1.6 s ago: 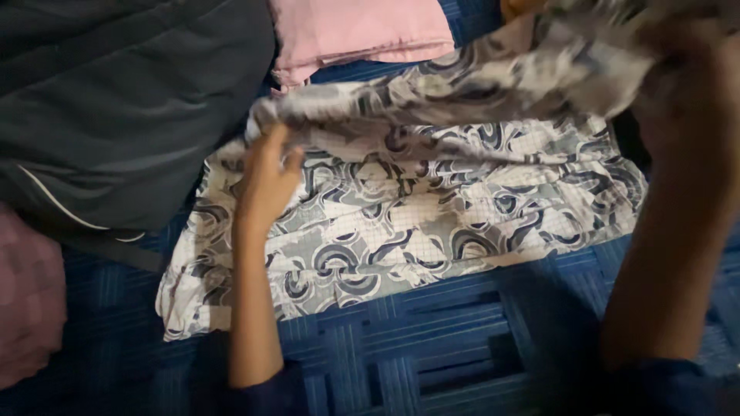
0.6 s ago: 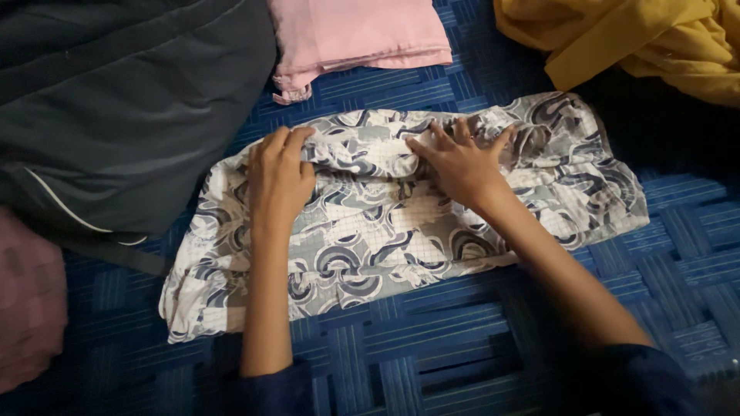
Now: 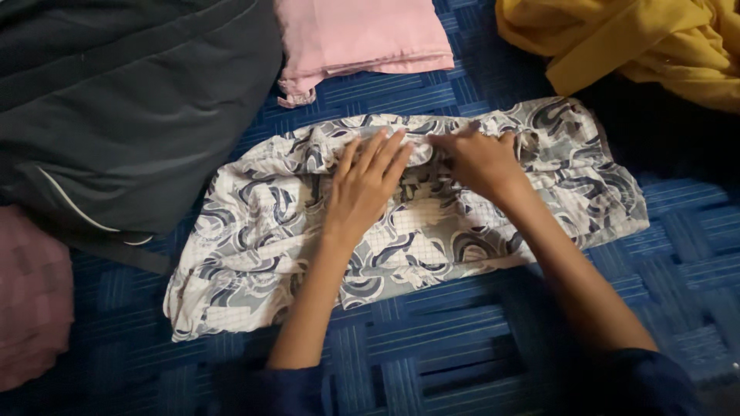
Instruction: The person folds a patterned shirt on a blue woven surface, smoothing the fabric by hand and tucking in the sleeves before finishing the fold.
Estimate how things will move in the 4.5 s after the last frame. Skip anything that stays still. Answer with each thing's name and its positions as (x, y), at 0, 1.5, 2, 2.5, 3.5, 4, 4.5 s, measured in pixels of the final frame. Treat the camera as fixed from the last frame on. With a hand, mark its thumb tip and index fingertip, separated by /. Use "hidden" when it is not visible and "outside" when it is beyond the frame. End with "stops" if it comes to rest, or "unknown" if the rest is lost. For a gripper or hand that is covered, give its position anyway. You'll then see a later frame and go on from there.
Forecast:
left hand: (379, 177)/(405, 149) (266, 139)/(315, 135) (306, 143)/(309, 143) (284, 153)/(289, 158) (313, 149)/(312, 149) (305, 149)/(302, 145) (256, 156)/(268, 171)
right hand: (445, 161)/(431, 137) (414, 255)/(383, 234) (451, 165)/(436, 150) (438, 217)/(421, 190) (443, 230)/(438, 169) (450, 211)/(444, 154) (439, 261)/(430, 237)

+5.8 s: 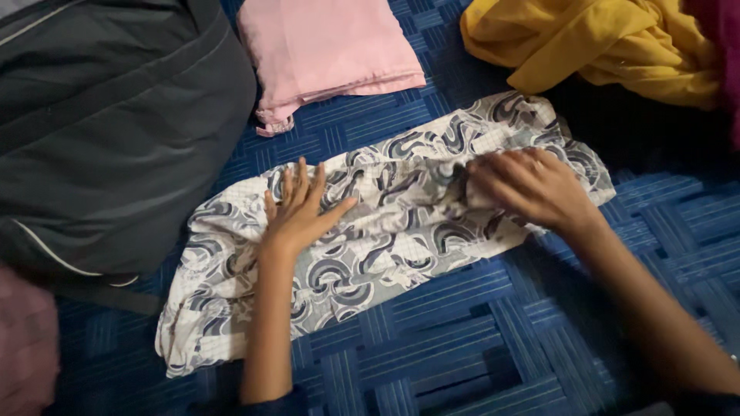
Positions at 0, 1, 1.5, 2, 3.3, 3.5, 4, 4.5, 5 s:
left hand: (357, 202)/(323, 162) (354, 185)/(347, 178) (358, 178)/(338, 139) (409, 247)/(377, 166) (404, 206)/(380, 167) (372, 187)/(345, 147) (326, 199)/(302, 173) (231, 238)/(215, 195) (200, 211)/(202, 201)
right hand: (487, 183)/(471, 168) (542, 140)/(555, 108) (560, 140)/(573, 114) (603, 104)/(604, 101) (443, 213)/(437, 162) (452, 206)/(451, 153) (453, 204)/(456, 151) (452, 204)/(456, 151) (453, 195)/(455, 153)

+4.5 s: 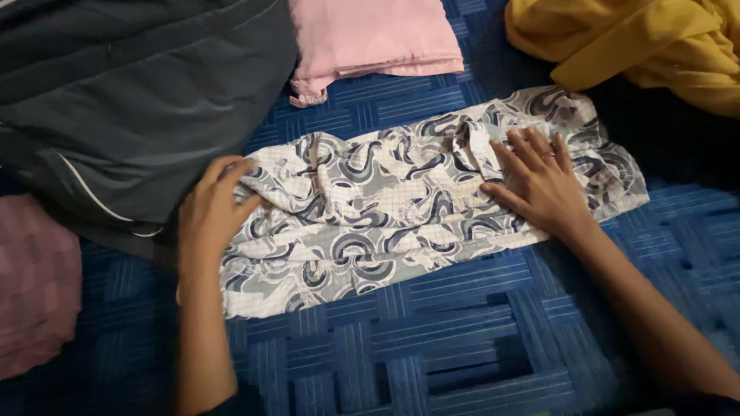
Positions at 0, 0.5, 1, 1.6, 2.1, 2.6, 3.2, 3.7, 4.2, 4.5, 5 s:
left hand: (260, 204)/(248, 160) (232, 175)/(235, 165) (227, 182)/(230, 162) (246, 179)/(250, 163) (243, 182)/(255, 165) (324, 186)/(305, 144) (216, 166)/(206, 199) (206, 175)/(204, 179) (208, 193)/(189, 199) (267, 157)/(266, 144) (242, 184)/(242, 164)
right hand: (485, 194)/(495, 141) (488, 185)/(494, 142) (400, 232)/(398, 177) (312, 233)/(295, 203) (312, 259)/(290, 236) (308, 262)/(291, 243) (298, 243)/(286, 217) (288, 268)/(254, 244) (287, 282)/(253, 261) (379, 153)/(367, 139) (515, 110)/(513, 106)

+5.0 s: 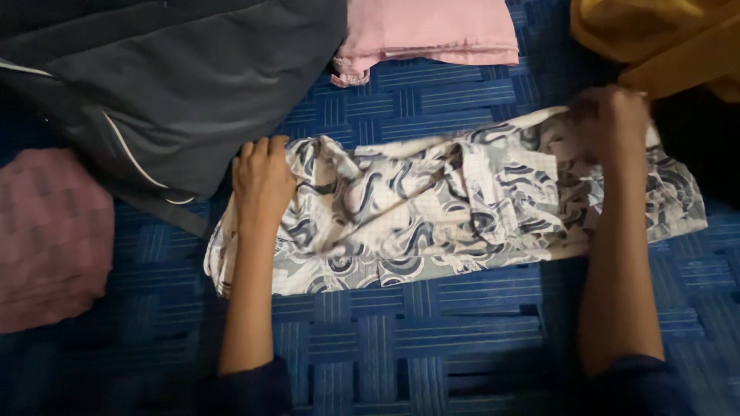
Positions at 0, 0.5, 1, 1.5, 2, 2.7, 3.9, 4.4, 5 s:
left hand: (280, 160)/(282, 140) (285, 141)/(279, 127) (342, 152)/(327, 122) (348, 169)/(299, 139) (409, 189)/(384, 137) (430, 222)/(387, 142) (464, 231)/(466, 183) (609, 225)/(610, 169) (586, 220)/(594, 167)
right hand: (574, 112)/(571, 107) (576, 94)/(574, 68) (393, 153)/(435, 113) (477, 124)/(533, 90) (432, 213)/(448, 147) (513, 185)/(542, 138) (633, 184)/(710, 189) (647, 182)/(701, 188) (650, 177)/(661, 161)

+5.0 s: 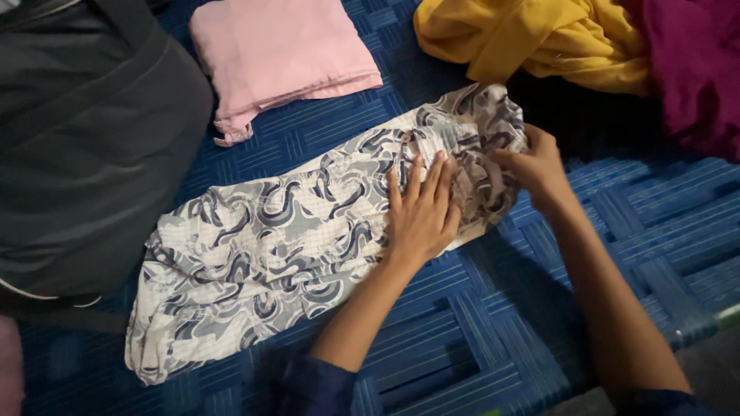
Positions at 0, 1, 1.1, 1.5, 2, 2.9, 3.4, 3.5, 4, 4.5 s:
patterned white and gray shirt: (347, 222) (320, 238) (320, 237) (309, 240) (297, 238) (295, 244) (301, 246) (303, 248) (295, 247) (296, 245)
left hand: (456, 204)/(444, 158) (446, 216)/(434, 184) (422, 203)/(407, 176) (330, 143)/(362, 138) (340, 161)/(287, 138) (336, 150)/(341, 159) (275, 140)/(284, 139) (283, 139)/(280, 144) (382, 179)/(355, 196) (387, 170)/(393, 170)
right hand: (491, 153)/(497, 137) (413, 237)/(382, 197) (414, 235)/(382, 208) (402, 250)/(368, 222) (382, 270)/(351, 257) (385, 224)/(386, 176) (382, 229)/(384, 181) (383, 228)/(383, 181) (402, 209)/(392, 177) (408, 214)/(396, 170)

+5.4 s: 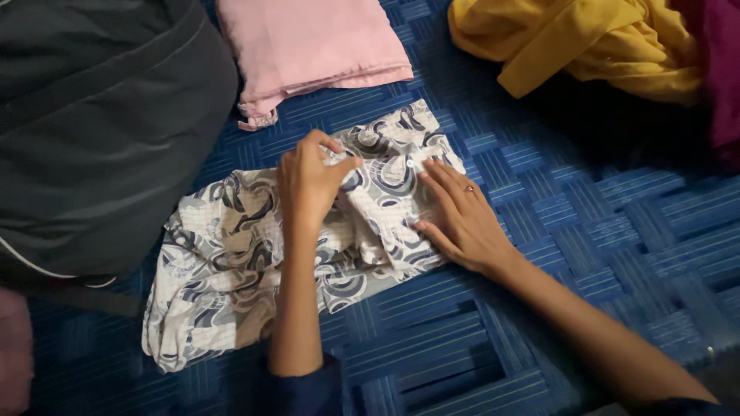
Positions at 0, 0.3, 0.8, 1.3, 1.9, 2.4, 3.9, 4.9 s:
left hand: (364, 166)/(337, 155) (372, 140)/(354, 125) (367, 168)/(327, 150) (401, 242)/(374, 215) (389, 229)/(379, 240) (379, 247)/(347, 240) (356, 212)/(338, 193) (313, 160)/(305, 161)
right hand: (418, 225)/(425, 172) (399, 281)/(394, 214) (399, 263)/(392, 197) (404, 250)/(405, 196) (406, 253)/(404, 194) (402, 258)/(400, 201) (413, 233)/(412, 179) (412, 236)/(409, 182)

